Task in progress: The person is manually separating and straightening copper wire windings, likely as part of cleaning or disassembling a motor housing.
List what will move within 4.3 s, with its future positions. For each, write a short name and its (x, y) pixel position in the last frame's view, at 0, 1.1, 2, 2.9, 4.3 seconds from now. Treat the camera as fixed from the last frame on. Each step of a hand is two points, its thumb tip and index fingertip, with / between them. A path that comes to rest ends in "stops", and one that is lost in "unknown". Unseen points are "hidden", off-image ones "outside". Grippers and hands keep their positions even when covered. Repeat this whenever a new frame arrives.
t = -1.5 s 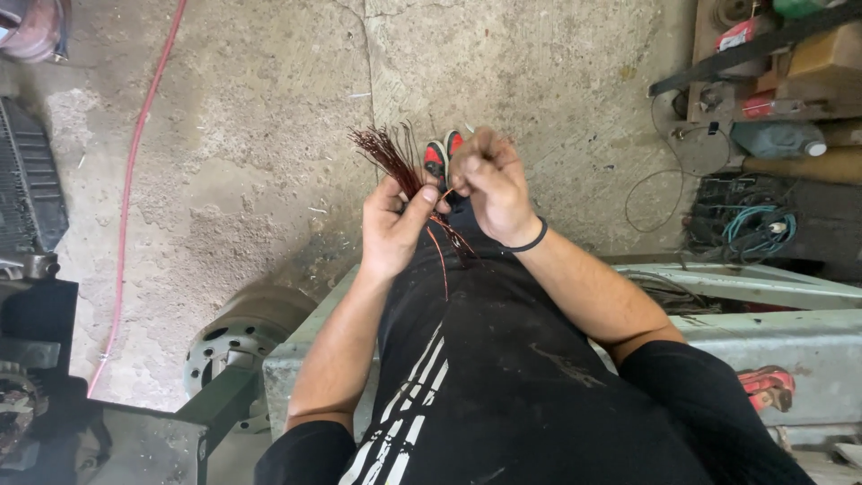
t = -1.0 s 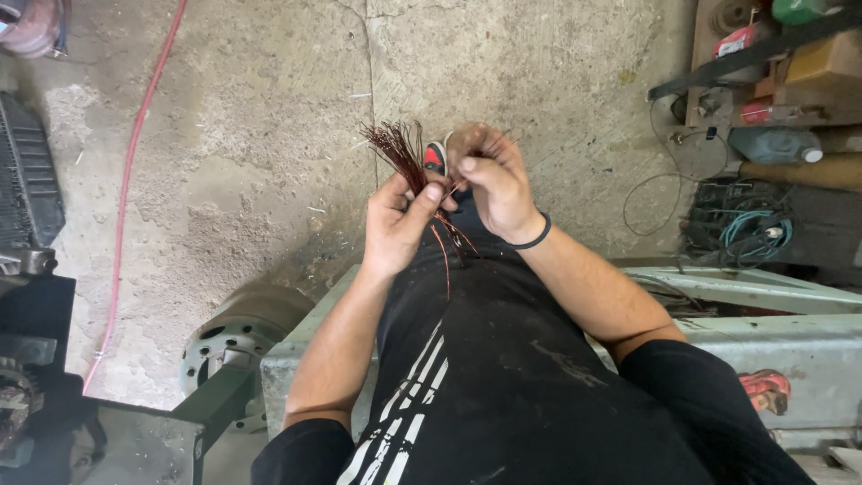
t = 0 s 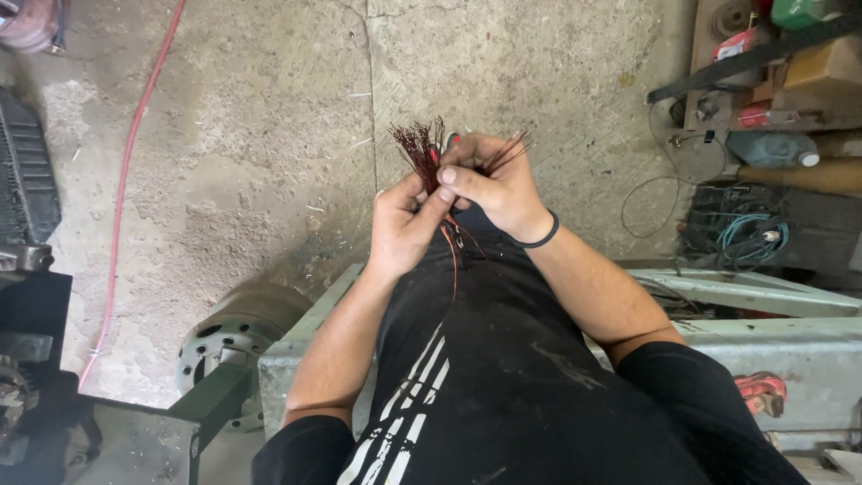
bundle of copper winding wires: (436, 193) (436, 192) (412, 196) (433, 222) (416, 211)
left hand: (454, 187)/(458, 188) (451, 180)/(449, 176) (425, 186)/(422, 181) (472, 231)/(473, 228) (449, 223)/(467, 212)
right hand: (440, 176)/(441, 167) (446, 168)/(449, 162) (485, 168)/(480, 168) (493, 242)/(487, 253) (515, 222)/(513, 255)

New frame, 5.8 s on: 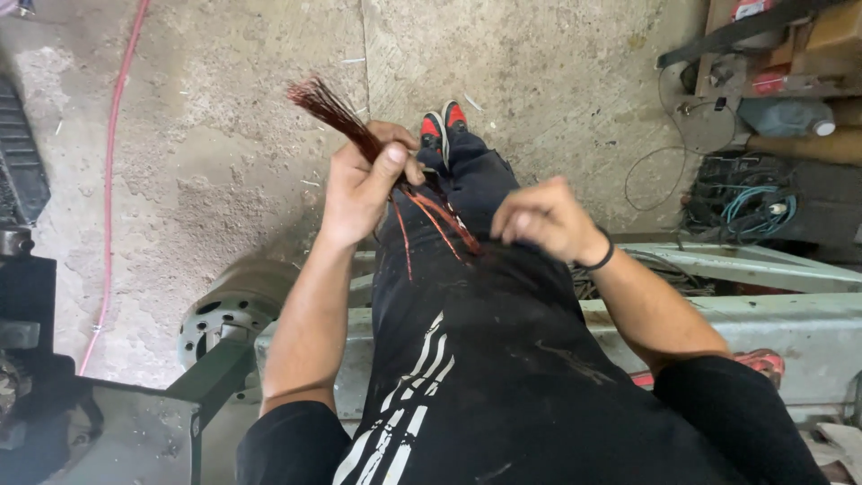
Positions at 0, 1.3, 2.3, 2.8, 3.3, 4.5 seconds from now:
bundle of copper winding wires: (393, 168) (428, 174) stops
left hand: (400, 144)/(416, 147) (442, 168)/(444, 168) (441, 167)/(445, 165) (447, 169)/(450, 172) (426, 170)/(428, 167) (437, 168)/(440, 168)
right hand: (504, 216)/(490, 232) (452, 151)/(466, 159) (482, 129)/(486, 117) (443, 146)/(447, 131) (454, 138)/(456, 136) (449, 140)/(455, 131)

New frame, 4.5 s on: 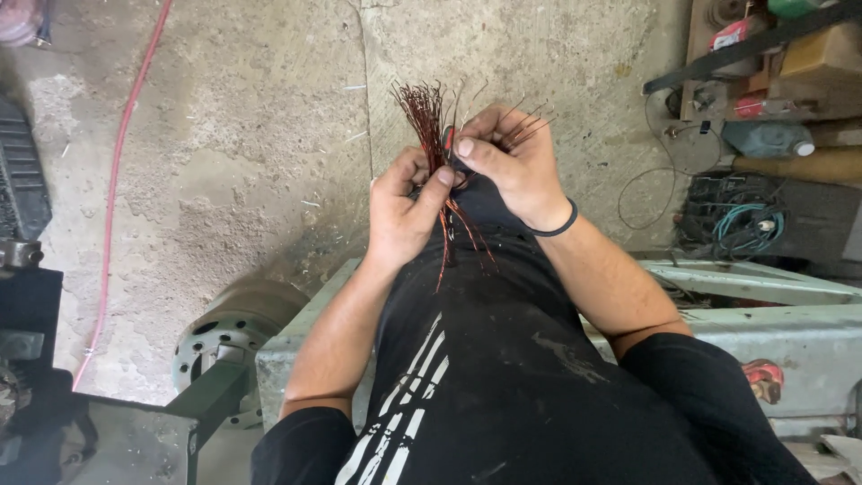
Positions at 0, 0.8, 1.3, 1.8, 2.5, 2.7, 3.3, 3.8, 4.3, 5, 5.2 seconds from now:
bundle of copper winding wires: (439, 176) (431, 176) (427, 175) (427, 175) (414, 174) (412, 173) (413, 174) stops
left hand: (442, 171)/(445, 170) (437, 168)/(440, 166) (432, 166)/(435, 161) (431, 167)/(432, 161) (416, 164)/(411, 166) (413, 164)/(401, 177) (417, 165)/(411, 168) (419, 165)/(412, 170) (419, 165)/(408, 178) (427, 166)/(423, 170) (426, 166)/(420, 174)
right hand: (454, 144)/(459, 137) (442, 151)/(449, 147) (457, 142)/(459, 135) (455, 144)/(455, 131) (469, 130)/(473, 128) (467, 131)/(472, 124) (486, 139)/(469, 103) (466, 127)/(468, 120) (480, 126)/(483, 123) (457, 124)/(453, 106) (463, 117)/(441, 104)

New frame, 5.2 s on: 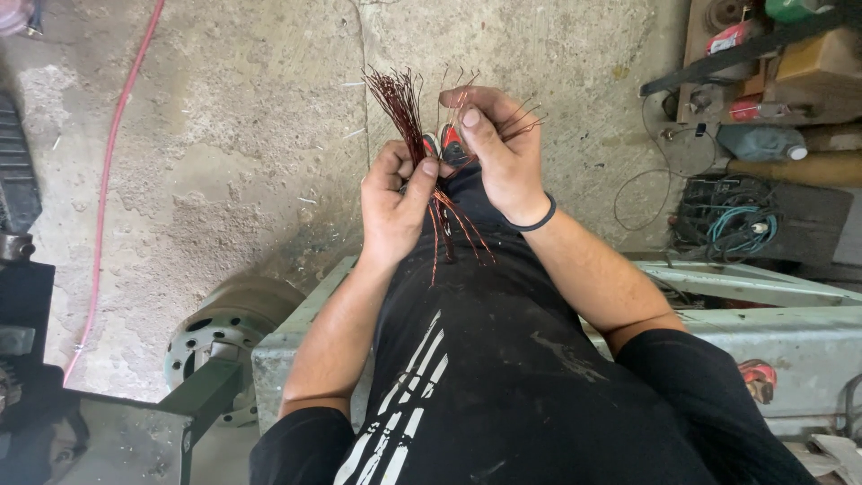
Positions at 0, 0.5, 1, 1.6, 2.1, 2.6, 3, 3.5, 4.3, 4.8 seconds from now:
bundle of copper winding wires: (424, 170) (430, 169) (417, 169) (413, 164) (436, 194) (415, 197) (417, 195) (415, 193) (388, 147) (450, 175)
left hand: (431, 162)/(424, 169) (434, 167)/(434, 161) (418, 157)/(428, 154) (443, 165)/(450, 154) (468, 196)/(472, 197) (456, 193)/(466, 199) (456, 189)/(465, 197) (458, 183)/(465, 192) (402, 153)/(407, 152) (471, 193)/(458, 181)
right hand: (470, 113)/(447, 99) (429, 138)/(431, 130) (466, 129)/(460, 139) (488, 166)/(503, 119) (489, 209)/(493, 241) (495, 212)/(495, 236) (516, 221)/(510, 249) (511, 223)/(503, 237) (484, 215)/(476, 236) (456, 167)/(459, 146)

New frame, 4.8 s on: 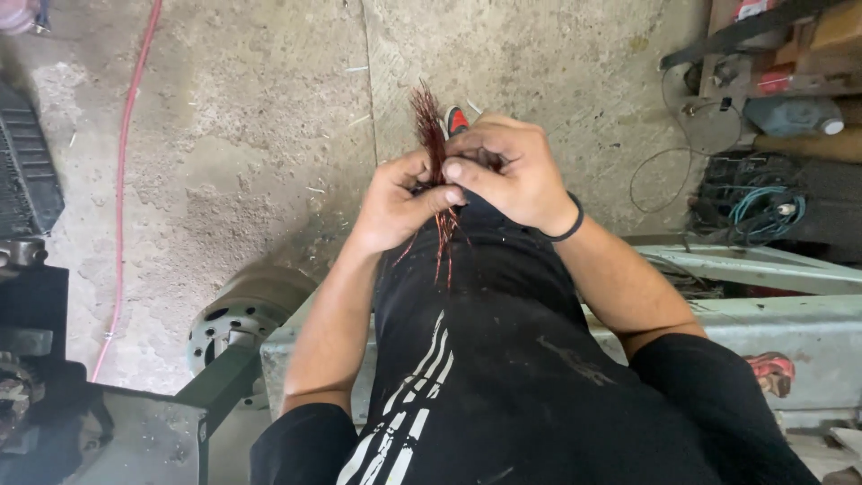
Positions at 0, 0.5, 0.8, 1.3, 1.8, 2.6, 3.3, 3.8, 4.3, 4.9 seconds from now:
bundle of copper winding wires: (439, 178) (419, 190) (423, 192) (423, 194) (417, 193) stops
left hand: (461, 195)/(448, 183) (434, 184)/(430, 180) (439, 189)/(429, 193) (438, 191)/(428, 194) (427, 186)/(421, 187) (430, 188)/(427, 188) (432, 193)/(425, 187) (418, 186)/(422, 181) (416, 182)/(412, 165) (406, 179)/(402, 169)
right hand: (445, 170)/(447, 147) (447, 168)/(449, 170) (441, 173)/(451, 175) (439, 168)/(454, 178) (445, 165)/(446, 163) (431, 169)/(421, 141) (424, 177)/(427, 166) (431, 168)/(430, 162) (430, 163)/(430, 165) (436, 161)/(432, 164)

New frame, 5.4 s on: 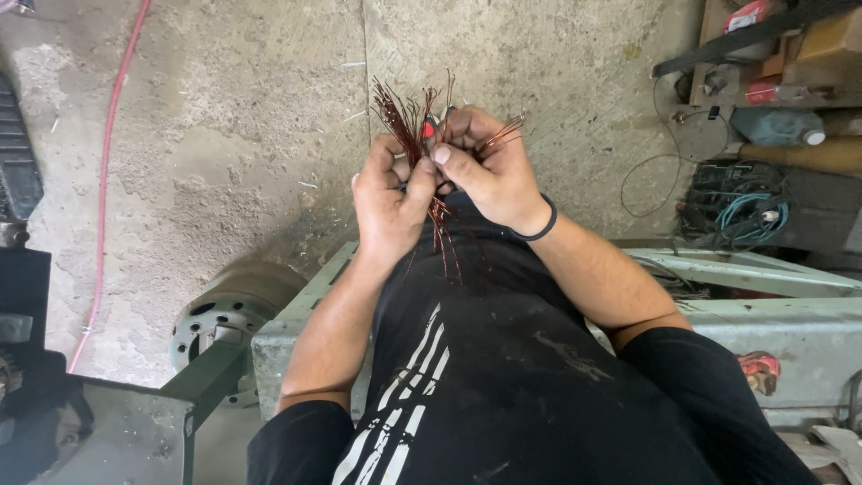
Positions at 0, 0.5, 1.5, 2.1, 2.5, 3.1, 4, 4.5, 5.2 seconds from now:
bundle of copper winding wires: (424, 175) (419, 178) (416, 174) (419, 205) (413, 209) (413, 203) (438, 208) (432, 197) (396, 170)
left hand: (416, 167)/(408, 156) (437, 155)/(422, 152) (454, 188)/(455, 157) (457, 192)/(456, 195) (454, 199)/(456, 206) (449, 191)/(450, 199) (480, 198)/(481, 203) (473, 183)/(471, 192) (386, 146)/(422, 158)
right hand: (437, 151)/(431, 146) (489, 173)/(467, 192) (465, 162)/(478, 161) (470, 216)/(479, 199) (493, 231)/(495, 208) (497, 235)/(505, 207) (516, 235)/(511, 236) (530, 216)/(529, 229) (492, 245)/(483, 254)

